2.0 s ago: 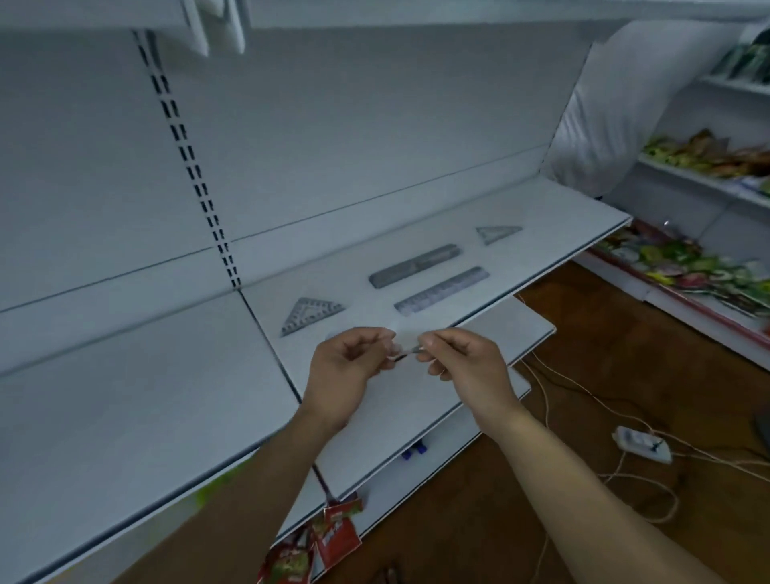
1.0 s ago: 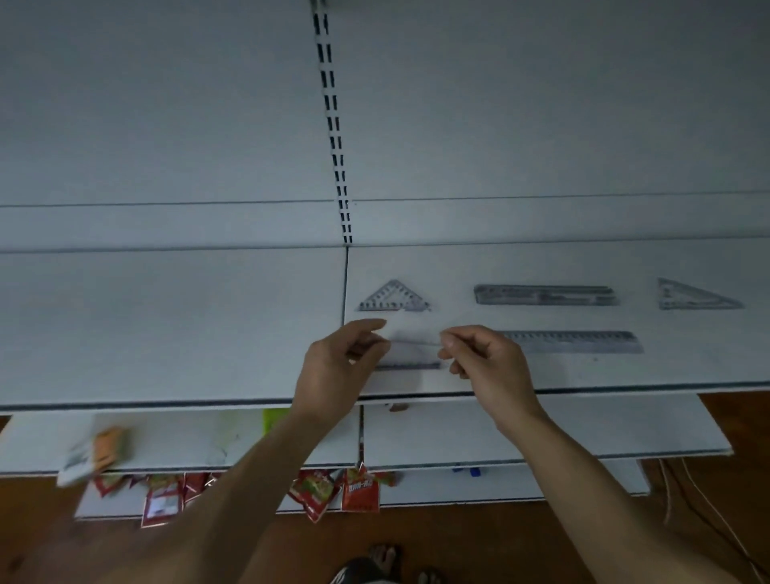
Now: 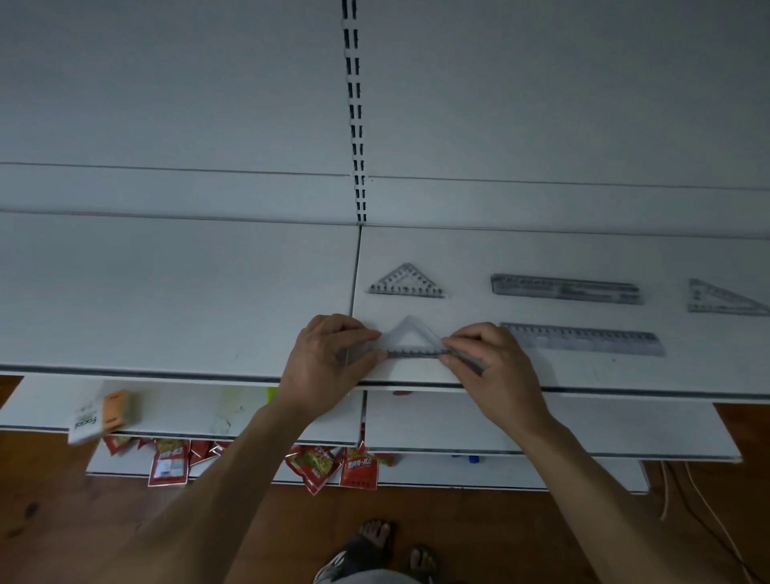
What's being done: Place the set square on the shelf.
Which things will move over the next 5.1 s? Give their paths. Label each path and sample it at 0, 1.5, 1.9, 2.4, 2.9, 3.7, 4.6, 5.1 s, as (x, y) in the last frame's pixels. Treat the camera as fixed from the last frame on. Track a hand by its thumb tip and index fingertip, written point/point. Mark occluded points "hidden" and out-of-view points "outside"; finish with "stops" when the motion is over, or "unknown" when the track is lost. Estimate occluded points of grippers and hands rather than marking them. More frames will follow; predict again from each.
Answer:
left hand: (381, 350)/(375, 335) (371, 356)/(363, 338) (178, 390)/(175, 361) outside outside outside outside outside
right hand: (444, 356)/(444, 340) (450, 354)/(451, 338) (286, 332)/(286, 312) outside outside outside outside outside

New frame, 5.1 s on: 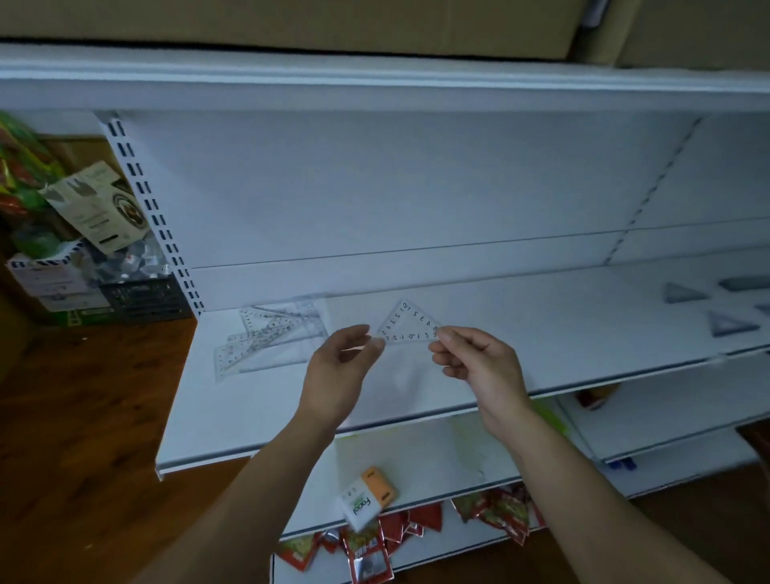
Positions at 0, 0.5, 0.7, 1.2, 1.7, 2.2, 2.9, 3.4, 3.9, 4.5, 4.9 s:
clear numbered isosceles set square: (407, 326) (663, 335) (735, 341) outside outside (761, 268) (685, 284) (677, 292) stops
left hand: (380, 337)/(372, 326) (690, 350)/(687, 348) (736, 366)/(743, 361) outside outside (768, 277)/(766, 263) (684, 290)/(673, 284) (675, 295)/(661, 290) (677, 297)/(664, 291) (677, 297)/(662, 292) (697, 289)/(677, 280)
right hand: (442, 335)/(436, 332) (689, 381)/(688, 355) (756, 405)/(758, 374) outside outside outside (721, 282)/(712, 279) (709, 292)/(700, 289) (708, 293)/(698, 291) (711, 293)/(701, 290) (724, 275)/(708, 271)

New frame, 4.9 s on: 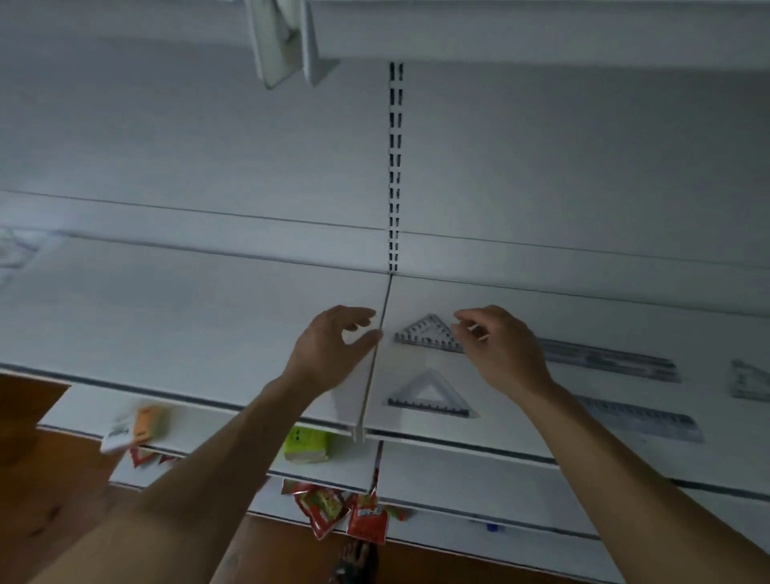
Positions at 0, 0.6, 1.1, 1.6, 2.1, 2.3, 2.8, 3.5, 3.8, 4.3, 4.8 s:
clear numbered narrow set square: hidden hidden hidden outside outside outside outside outside outside (60, 424) (354, 550)
left hand: (380, 331)/(375, 313) (42, 413)/(44, 386) outside outside outside outside outside outside outside (43, 430)/(59, 418) (323, 528)/(326, 530)
right hand: (455, 324)/(453, 314) (132, 346)/(148, 321) outside outside outside outside outside outside outside (81, 457)/(79, 457) outside

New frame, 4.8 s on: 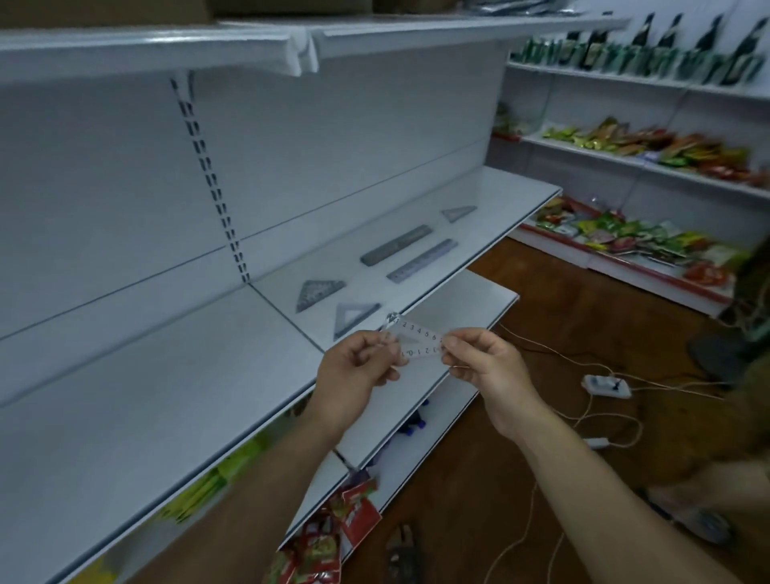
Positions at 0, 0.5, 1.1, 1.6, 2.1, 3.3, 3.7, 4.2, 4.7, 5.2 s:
clear numbered narrow set square: (414, 340) (465, 236) (469, 197) (465, 199) (458, 207) stops
left hand: (394, 352)/(397, 346) (452, 238)/(454, 235) (460, 204)/(460, 203) (462, 200)/(458, 200) (460, 212)/(443, 210) (454, 215)/(441, 216) (459, 213)/(442, 213) (419, 233)/(401, 232) (273, 505)/(206, 525) outside
right hand: (444, 342)/(444, 338) (486, 238)/(484, 238) (487, 197)/(487, 192) (482, 200)/(477, 193) (475, 201)/(470, 198) (474, 207)/(470, 204) (476, 199)/(474, 196) (427, 209)/(417, 207) (245, 404)/(218, 396) outside

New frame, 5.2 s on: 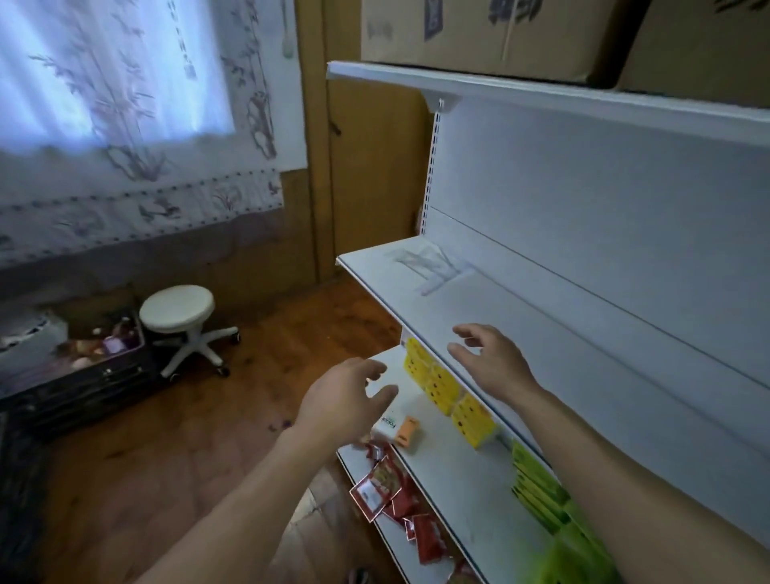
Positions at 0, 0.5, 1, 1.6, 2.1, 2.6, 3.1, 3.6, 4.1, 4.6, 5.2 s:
clear numbered narrow set square: hidden (405, 256) (405, 256) (399, 252) (386, 220) (389, 226) (435, 252) (613, 487) outside hidden hidden
left hand: (398, 378)/(388, 359) (383, 273)/(381, 265) (385, 245)/(391, 239) (376, 240)/(384, 236) (385, 216)/(395, 225) (381, 226)/(388, 226) (422, 251)/(428, 248) (581, 479)/(589, 479) outside unknown
right hand: (450, 344)/(452, 331) (417, 265)/(422, 259) (396, 256)/(415, 245) (410, 257)/(409, 257) (384, 219)/(389, 222) (397, 224)/(399, 222) (441, 259)/(442, 259) (630, 537)/(630, 541) unknown

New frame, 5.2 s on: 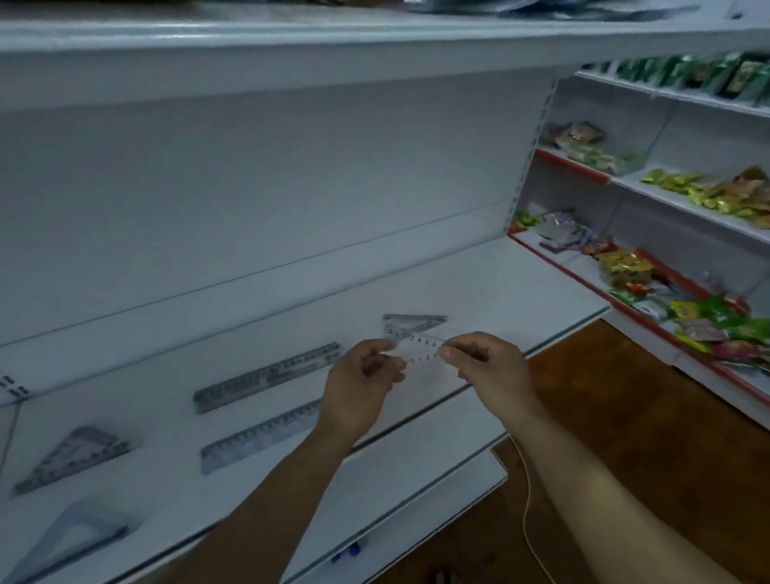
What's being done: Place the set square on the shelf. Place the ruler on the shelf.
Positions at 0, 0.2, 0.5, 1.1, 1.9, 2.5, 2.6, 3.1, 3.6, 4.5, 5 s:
clear numbered narrow set square: (416, 348) (428, 316) (420, 315) (408, 320) (409, 322) (410, 321) (409, 321) (404, 324) hidden hidden hidden
left hand: (396, 362)/(397, 350) (407, 333)/(411, 328) (403, 330)/(398, 323) (393, 332)/(378, 325) (391, 334)/(376, 328) (390, 335)/(379, 334) (392, 336)/(383, 335) (352, 348)/(339, 338) outside unknown
right hand: (443, 348)/(444, 351) (453, 317)/(452, 313) (451, 320)/(445, 310) (439, 320)/(434, 314) (438, 323)/(433, 309) (439, 320)/(435, 313) (440, 321)/(435, 313) (407, 302)/(397, 293) outside unknown

